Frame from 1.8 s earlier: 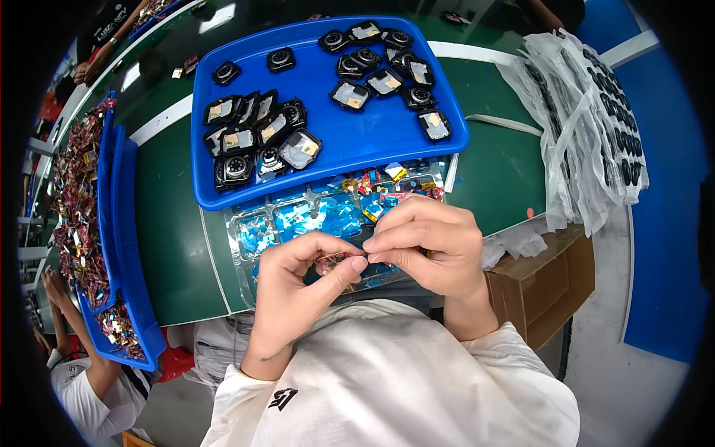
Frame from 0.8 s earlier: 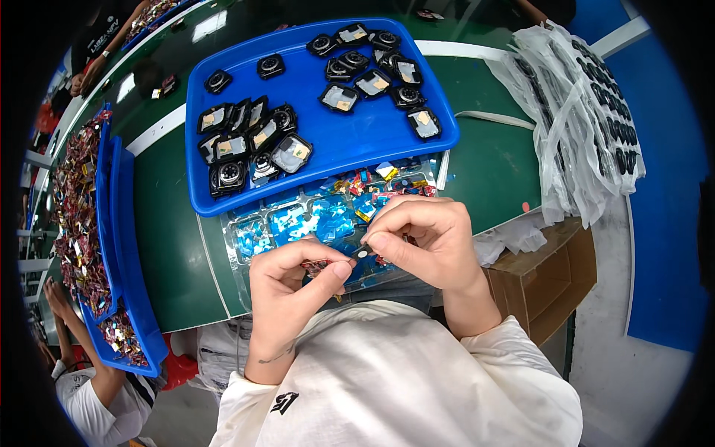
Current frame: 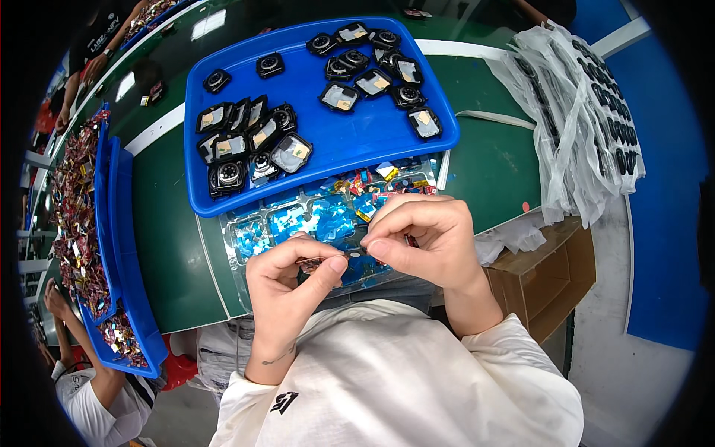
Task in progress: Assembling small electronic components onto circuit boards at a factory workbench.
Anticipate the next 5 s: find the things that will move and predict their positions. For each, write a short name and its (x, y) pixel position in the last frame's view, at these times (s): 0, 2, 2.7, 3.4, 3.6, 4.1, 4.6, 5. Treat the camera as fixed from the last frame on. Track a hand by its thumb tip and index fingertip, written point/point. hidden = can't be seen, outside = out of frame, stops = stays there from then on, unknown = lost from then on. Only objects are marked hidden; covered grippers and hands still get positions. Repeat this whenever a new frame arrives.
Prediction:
red circuit board with wired battery: (312, 266) hidden (253, 270) (270, 273) (280, 264) (274, 255) (277, 253) (284, 251)
black smartwatch case: hidden (224, 118) (329, 99) (338, 222) (324, 225) (316, 230) (319, 229) (317, 224)
left hand: (341, 260)/(339, 253) (294, 222)/(302, 222) (306, 243)/(309, 240) (315, 250)/(308, 251) (323, 239)/(316, 241) (316, 233)/(313, 235) (316, 233)/(316, 233) (326, 234)/(322, 222)
right hand: (370, 245)/(370, 239) (231, 117)/(237, 99) (342, 86)/(326, 62) (347, 214)/(341, 182) (338, 218)/(334, 181) (330, 230)/(319, 197) (331, 225)/(323, 199) (340, 214)/(333, 193)

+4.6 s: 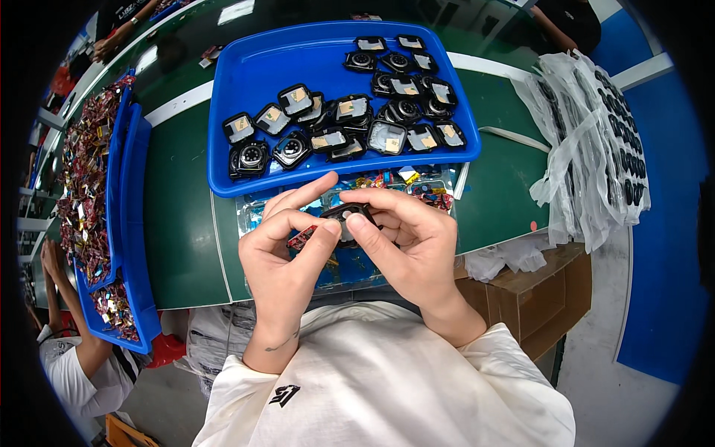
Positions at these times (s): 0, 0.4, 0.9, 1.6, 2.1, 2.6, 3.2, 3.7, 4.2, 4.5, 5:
red circuit board with wired battery: (302, 238) (308, 236) (312, 239) (331, 249) (326, 242) (376, 120) (436, 24) (420, 12) stops
black smartwatch case: (349, 219) (346, 213) (338, 224) (350, 236) (332, 231) (370, 113) (436, 21) (420, 12) stops
red circuit board with wired battery: hidden hidden hidden hidden hidden hidden hidden (380, 184) (368, 209) (359, 221) (354, 229)
left hand: (334, 226)/(334, 226) (344, 228)/(342, 216) (335, 240)/(325, 223) (344, 253)/(340, 239) (339, 238)/(326, 226) (341, 243)/(339, 218) (317, 233)/(307, 233) (308, 226)/(316, 228) (336, 239)/(323, 208) (359, 231)/(351, 219) (355, 235)/(349, 228)
right hand: (352, 220)/(346, 193) (361, 209)/(357, 188) (359, 220)/(355, 189) (360, 228)/(358, 211) (362, 229)/(351, 201) (412, 128)/(409, 114) (450, 21)/(457, 23) (404, 201)/(398, 185) (385, 208)/(382, 201) (375, 219)/(372, 212) (375, 219)/(379, 213)

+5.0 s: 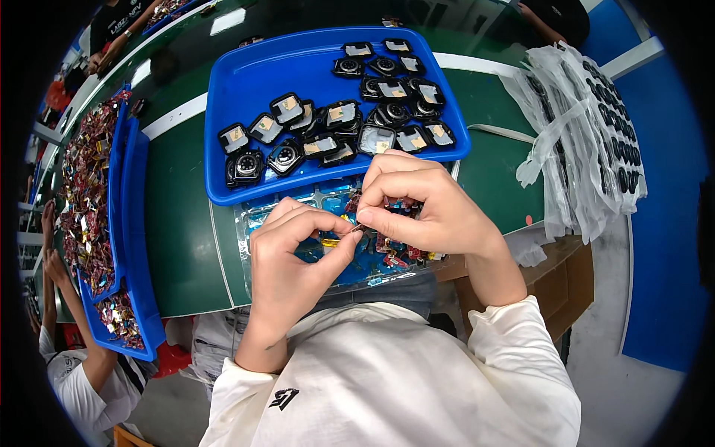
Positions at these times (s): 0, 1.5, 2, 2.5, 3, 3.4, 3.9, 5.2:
red circuit board with wired battery: (349, 230) (319, 257) (285, 251) (274, 256) (298, 227) (300, 226) (324, 232) (342, 226)
black smartwatch case: (375, 140) (375, 140) (375, 140) (383, 144) (345, 211) (345, 213) (352, 205) (364, 216)
left hand: (349, 237)/(343, 229) (352, 258)/(347, 249) (325, 257)/(322, 254) (323, 252)/(318, 246) (335, 220)/(333, 213) (333, 216)/(329, 211) (337, 222)/(332, 211) (348, 237)/(322, 226)
right hand: (368, 219)/(372, 214) (377, 248)/(375, 248) (365, 245)/(365, 232) (397, 139)/(410, 135) (359, 224)/(349, 188) (356, 224)/(348, 195) (362, 210)/(361, 190) (373, 221)/(371, 199)

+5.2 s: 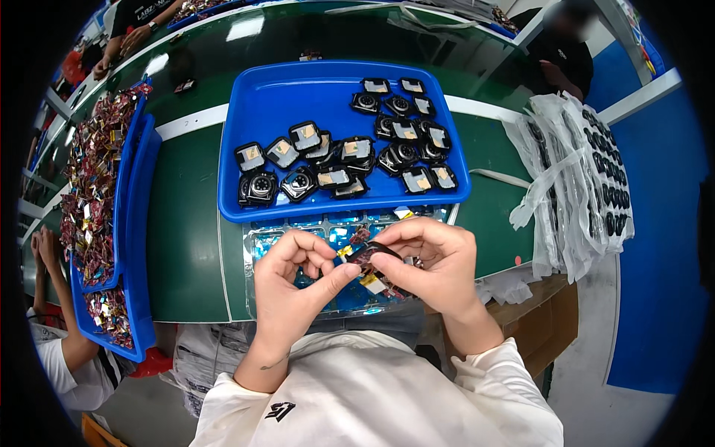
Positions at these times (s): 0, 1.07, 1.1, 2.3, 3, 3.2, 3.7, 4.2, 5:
red circuit board with wired battery: (364, 260) (345, 64) stops
black smartwatch case: (378, 251) (432, 73) (432, 73) hidden hidden hidden hidden hidden hidden
red circuit board with wired battery: (359, 236) (359, 236) (359, 236) (350, 252) (341, 254) (350, 263) (336, 282) (341, 289) (308, 271)
left hand: (354, 267)/(330, 255) (301, 260)/(315, 265) (304, 259)/(317, 264) (346, 266)/(343, 256) (345, 264)/(332, 237) (353, 281)/(351, 265) (352, 287)/(352, 271) (356, 284)/(353, 275) (332, 272)/(331, 265)
right hand: (380, 254)/(380, 234) (400, 199)/(403, 185) (387, 225)/(395, 207) (365, 246)/(367, 240) (365, 284)/(367, 265) (376, 263)/(377, 254) (378, 269)/(376, 264) (375, 272)/(377, 260) (375, 243)/(369, 230)

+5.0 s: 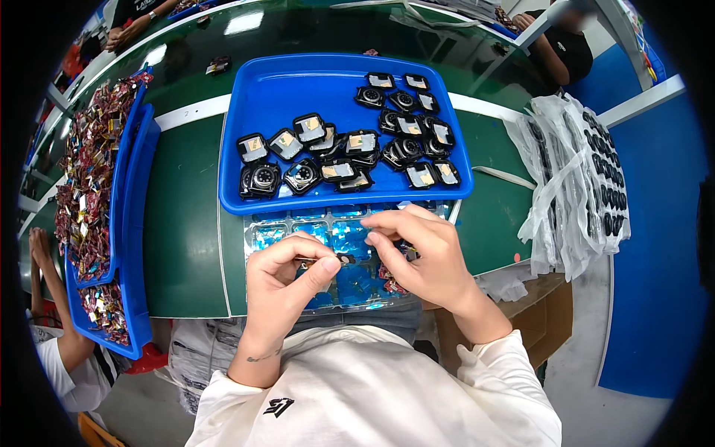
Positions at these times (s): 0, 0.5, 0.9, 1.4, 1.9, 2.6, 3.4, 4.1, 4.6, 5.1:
red circuit board with wired battery: (312, 264) (293, 257) (314, 264) (330, 262) (325, 262) (334, 257) (365, 254) (365, 250) (443, 44) (434, 63)
black smartwatch case: (337, 170) (347, 178) (394, 221) (367, 256) (366, 258) (362, 250) (383, 250) (371, 242) (445, 45) (434, 63)
left hand: (338, 264)/(336, 258) (319, 258)/(316, 253) (340, 265)/(337, 258) (348, 262)/(349, 253) (342, 261)/(344, 256) (347, 254)/(346, 246) (352, 262)/(356, 265) (353, 257)/(348, 244) (350, 260)/(342, 252) (335, 260)/(330, 273)
right hand: (380, 236)/(375, 223) (364, 197)/(365, 183) (391, 229)/(393, 197) (363, 269)/(344, 232) (362, 270)/(342, 233) (364, 255)/(345, 228) (378, 242)/(367, 221) (373, 255)/(366, 225) (448, 47)/(448, 49) (460, 67)/(457, 70)

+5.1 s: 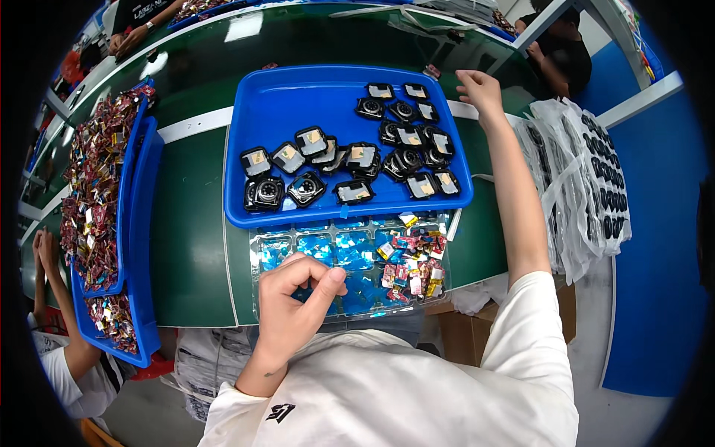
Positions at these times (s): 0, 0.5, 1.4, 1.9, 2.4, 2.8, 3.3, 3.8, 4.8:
red circuit board with wired battery: hidden (406, 245) (364, 274) (366, 272) (346, 283) (341, 279) (336, 284) (334, 287) (333, 267)
left hand: (337, 271)/(332, 283) (337, 267)/(344, 267) (348, 281)/(343, 274) (353, 277)/(344, 269) (369, 288)/(361, 268) (363, 280)/(360, 273) (360, 283)/(356, 281) (358, 288)/(356, 282) (351, 262)/(348, 261)
right hand: (455, 73)/(452, 75) (412, 252)/(415, 236) (367, 281)/(370, 265) (362, 281)/(377, 268) (375, 270)/(378, 259) (385, 282)/(386, 281) (380, 277)/(377, 274) (381, 280)/(382, 279) (375, 246)/(377, 220)

